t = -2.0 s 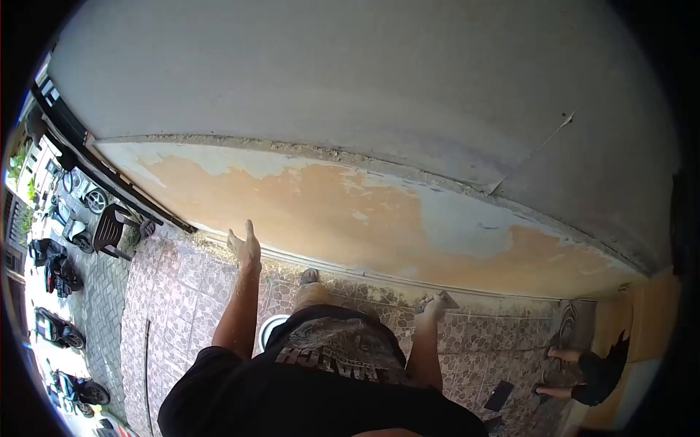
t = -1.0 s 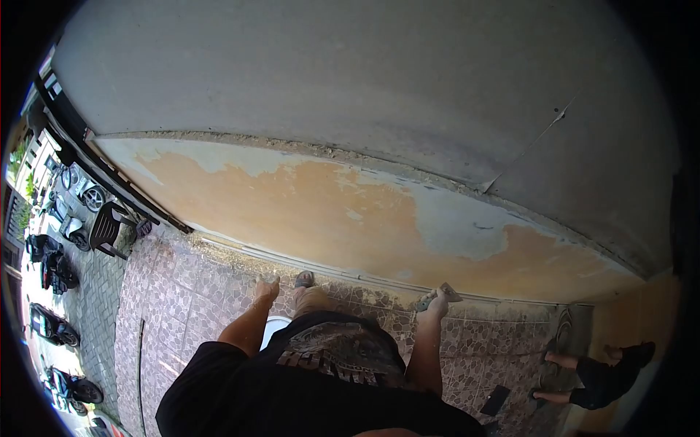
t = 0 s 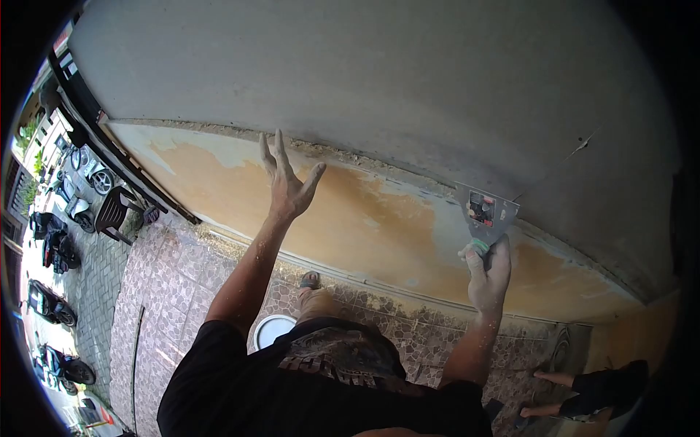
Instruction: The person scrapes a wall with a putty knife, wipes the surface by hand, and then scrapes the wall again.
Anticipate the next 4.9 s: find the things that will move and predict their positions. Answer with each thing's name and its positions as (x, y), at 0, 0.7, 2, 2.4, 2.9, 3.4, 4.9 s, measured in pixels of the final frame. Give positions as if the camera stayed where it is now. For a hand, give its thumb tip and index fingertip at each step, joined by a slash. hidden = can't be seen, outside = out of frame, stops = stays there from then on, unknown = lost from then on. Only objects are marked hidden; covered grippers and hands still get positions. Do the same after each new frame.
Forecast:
putty knife with teal handle: (485, 227) (429, 240) (412, 209) (412, 204) (413, 203) (406, 198) (402, 195)
left hand: (323, 165)/(276, 130) (378, 227)/(371, 226) (390, 191)/(407, 201) (390, 191)/(408, 201) (390, 195)/(409, 195) (384, 188)/(406, 190) (380, 185)/(400, 186)
right hand: (474, 248)/(480, 235) (427, 240)/(425, 237) (406, 208)/(410, 199) (404, 204)/(409, 199) (406, 204)/(416, 193) (402, 205)/(421, 190) (400, 204)/(416, 187)

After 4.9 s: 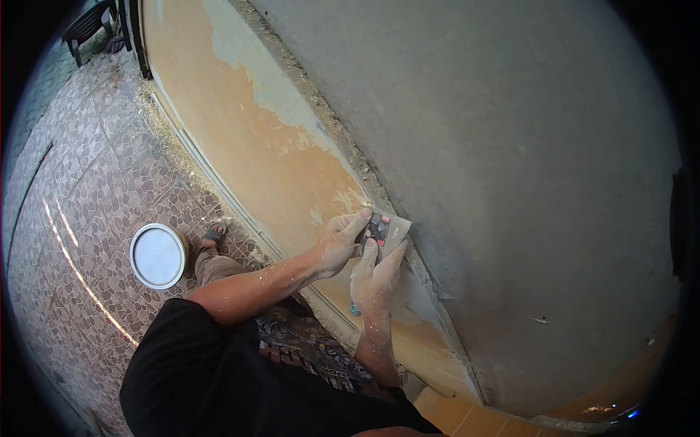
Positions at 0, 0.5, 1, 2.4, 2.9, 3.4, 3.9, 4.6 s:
putty knife with teal handle: (381, 238) (385, 237) (386, 239) (375, 229) (375, 226) (369, 226) (371, 222) (365, 218)
left hand: (368, 212)/(385, 227) (372, 209)/(388, 228) (373, 213)/(388, 228) (363, 206)/(378, 223) (362, 200)/(379, 215) (355, 201)/(372, 219) (356, 197)/(374, 215) (355, 192)/(367, 214)
right hand: (373, 247)/(396, 238) (375, 238)/(403, 233) (379, 238)/(397, 229) (366, 232)/(392, 225) (365, 227)/(391, 220) (355, 224)/(384, 215) (361, 226)/(386, 220) (357, 220)/(381, 212)

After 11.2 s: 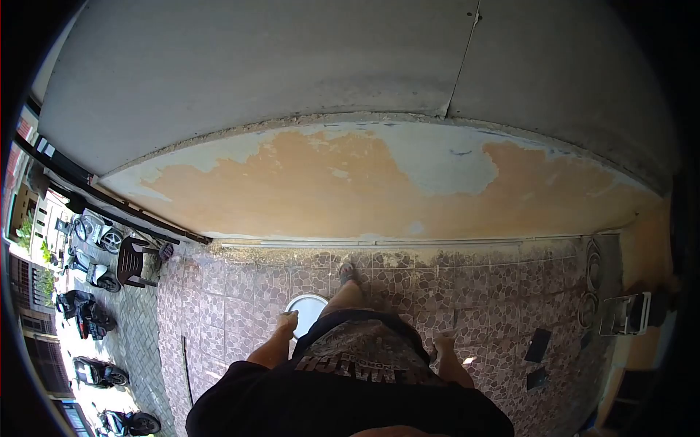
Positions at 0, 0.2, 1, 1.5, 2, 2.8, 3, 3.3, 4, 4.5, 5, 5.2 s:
putty knife with teal handle: (434, 352) (435, 321) (444, 325) (406, 228) (318, 156) (318, 157) (318, 157) (316, 154) (315, 156) (312, 159) (314, 153) (317, 153)
left hand: (296, 310)/(297, 314) (302, 285)/(301, 287) (297, 338)/(299, 343) (282, 251)/(283, 250) (302, 157)/(309, 157) (303, 154)/(308, 158) (305, 153)/(309, 157) (303, 148)/(304, 156) (305, 151)/(309, 162) stops
right hand: (441, 339)/(442, 339) (434, 309)/(439, 309) (447, 309)/(452, 309) (400, 226)/(409, 222) (316, 151)/(322, 149) (314, 156)/(322, 149) (313, 155)/(323, 149) (311, 151)/(322, 146) (312, 153)/(318, 155) stops

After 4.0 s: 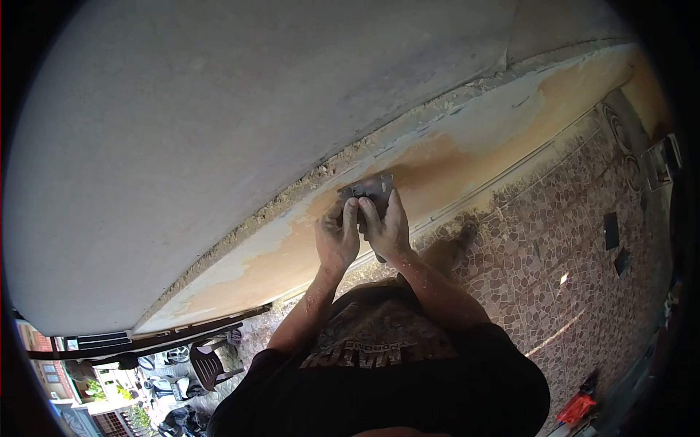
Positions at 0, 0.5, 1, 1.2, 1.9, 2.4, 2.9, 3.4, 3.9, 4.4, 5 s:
putty knife with teal handle: (370, 198) (367, 203) (368, 196) (371, 194) (377, 199) (383, 181) (382, 184) (454, 176) (504, 191) (524, 121) (537, 117)
left hand: (355, 201)/(364, 209) (351, 203)/(361, 211) (353, 199)/(363, 211) (356, 198)/(366, 205) (370, 212)/(368, 208) (373, 198)/(369, 198) (377, 196)/(372, 198) (361, 222)/(360, 216) (398, 187)/(404, 167) (490, 161)/(495, 135) (375, 193)/(335, 190)
right hand: (365, 199)/(370, 193) (361, 201)/(368, 197) (362, 200)/(368, 193) (365, 197)/(374, 193) (379, 191)/(371, 198) (383, 182)/(367, 183) (390, 180)/(373, 180) (448, 162)/(451, 172) (526, 166)/(513, 168) (533, 111)/(529, 106) (545, 99)/(542, 98)

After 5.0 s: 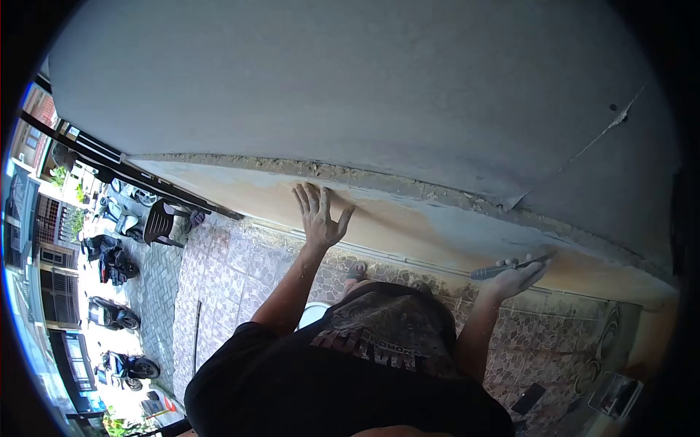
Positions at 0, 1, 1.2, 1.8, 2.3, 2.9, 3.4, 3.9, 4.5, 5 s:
putty knife with teal handle: (520, 264) (355, 195) (354, 192) (344, 196) (346, 191) (346, 195) (348, 196) (341, 195) (333, 191) (328, 190)
left hand: (350, 207)/(320, 184) (338, 194)/(355, 191) (336, 191)/(355, 188) (329, 189)/(347, 190) (324, 188)/(340, 184) (328, 189)/(346, 188) (329, 189)/(347, 190) (324, 190)/(341, 194) (314, 188)/(329, 189) (311, 189)/(328, 186)
right hand: (538, 258)/(541, 255) (348, 214)/(360, 206) (346, 210)/(363, 189) (337, 212)/(350, 200) (340, 207)/(358, 181) (341, 209)/(354, 185) (336, 210)/(352, 191) (334, 214)/(359, 187) (333, 210)/(353, 186) (333, 210)/(349, 186)

